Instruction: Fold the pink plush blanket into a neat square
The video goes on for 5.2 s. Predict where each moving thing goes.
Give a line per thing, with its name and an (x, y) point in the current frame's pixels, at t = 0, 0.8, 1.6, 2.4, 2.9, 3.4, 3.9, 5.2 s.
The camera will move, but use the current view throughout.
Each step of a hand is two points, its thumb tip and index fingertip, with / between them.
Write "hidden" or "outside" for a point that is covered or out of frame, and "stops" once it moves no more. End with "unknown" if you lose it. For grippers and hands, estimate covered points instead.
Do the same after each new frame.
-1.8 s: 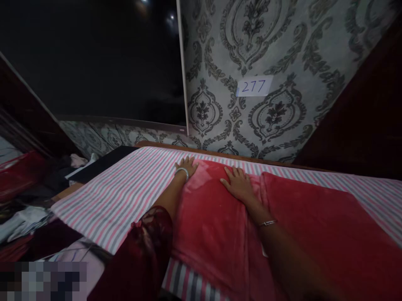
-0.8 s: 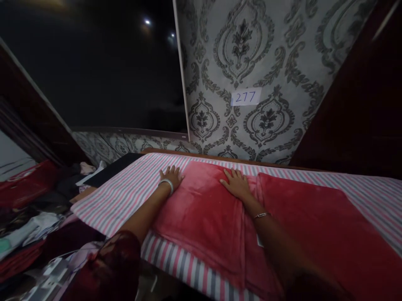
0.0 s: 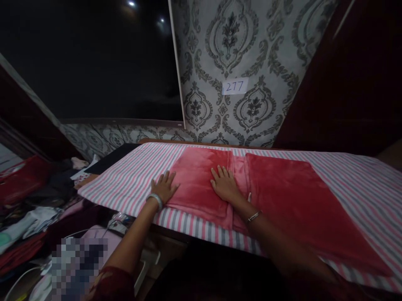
left hand: (178, 183)/(174, 173) (191, 194)/(189, 184) unknown
right hand: (212, 179)/(212, 168) (214, 213)/(211, 195) (295, 183)/(297, 174) (275, 164)/(276, 156) (319, 180)/(320, 171) (315, 214)/(320, 200) (301, 195)/(296, 177) (317, 219)/(316, 200)

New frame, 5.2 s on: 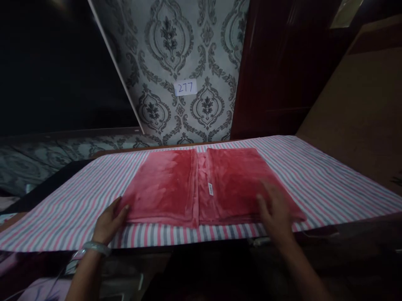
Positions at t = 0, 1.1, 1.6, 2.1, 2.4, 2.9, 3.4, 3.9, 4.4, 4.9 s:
pink plush blanket: (202, 182) (199, 186) (196, 180) (241, 179) (236, 186) (239, 185) (239, 184) (226, 161) (181, 120) (193, 181)
left hand: (129, 202)/(120, 197) (112, 185)/(117, 180) unknown
right hand: (257, 197)/(256, 181) (145, 207)/(135, 186) (151, 197)/(142, 170) (263, 189)/(272, 182) (302, 197)/(284, 196) (292, 193)/(288, 192) (286, 197)/(281, 196) (292, 180)/(294, 161) (242, 108)/(243, 74) (240, 211)/(230, 197)

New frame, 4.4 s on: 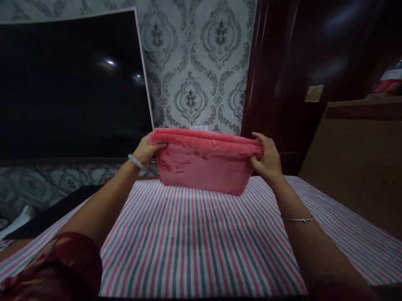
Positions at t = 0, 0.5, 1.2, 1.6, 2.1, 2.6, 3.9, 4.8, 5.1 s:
pink plush blanket: (205, 161) (206, 216) stops
left hand: (170, 145)/(165, 138) (147, 248)/(159, 239) (199, 183)/(198, 180) (194, 187)/(194, 188) (180, 178)/(182, 177) (174, 181)/(173, 177) (174, 180)/(174, 176) (184, 172)/(183, 169) (199, 175)/(199, 172)
right hand: (253, 155)/(252, 134) (258, 257)/(246, 238) (215, 183)/(214, 182) (214, 184)/(214, 187) (213, 183)/(213, 187) (235, 177)/(228, 176) (240, 177)/(230, 177) unknown

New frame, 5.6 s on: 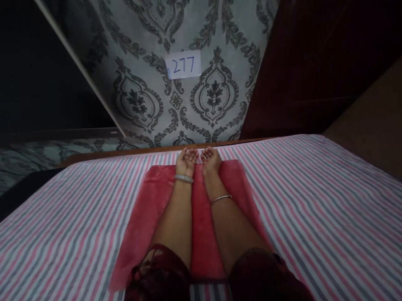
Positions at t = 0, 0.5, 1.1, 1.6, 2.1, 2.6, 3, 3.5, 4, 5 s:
left hand: (186, 151)/(186, 149) (163, 152)/(164, 149) (153, 157)/(153, 154) (155, 155)/(154, 152) (179, 172)/(180, 167) (162, 181)/(164, 178) (113, 228)/(114, 218) (141, 228)/(135, 213) (133, 229)/(138, 199) (146, 205)/(139, 190)
right hand: (214, 150)/(209, 148) (232, 148)/(226, 146) (248, 149)/(238, 146) (242, 146)/(235, 146) (228, 159)/(220, 159) (248, 169)/(238, 165) (293, 220)/(281, 205) (264, 221)/(260, 198) (267, 230)/(254, 203) (260, 206)/(249, 186)

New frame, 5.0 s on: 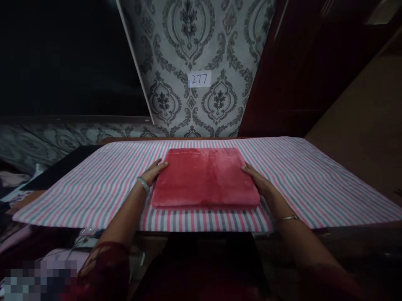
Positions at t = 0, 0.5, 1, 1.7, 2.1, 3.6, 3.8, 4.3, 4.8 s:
left hand: (169, 162)/(161, 159) (173, 155)/(164, 149) (208, 193)/(205, 173) (196, 158)/(189, 146) (191, 158)/(184, 151) (183, 188)/(179, 173) (183, 189)/(179, 174) (166, 184)/(158, 174) (171, 177)/(164, 168)
right hand: (239, 166)/(236, 161) (239, 161)/(242, 156) (212, 186)/(210, 170) (218, 152)/(221, 142) (219, 155)/(221, 150) (227, 186)/(227, 174) (228, 187)/(228, 175) (239, 176)/(243, 166) (237, 174)/(243, 165)

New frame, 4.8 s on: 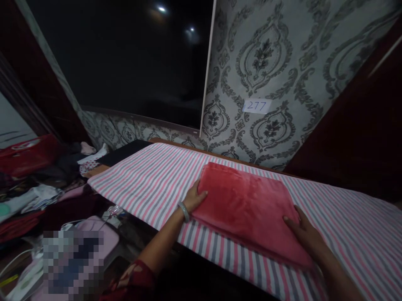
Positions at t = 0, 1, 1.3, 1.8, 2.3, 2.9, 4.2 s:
left hand: (209, 191)/(202, 178) (206, 172)/(208, 171) (213, 165)/(212, 161) (213, 163)/(211, 166) unknown

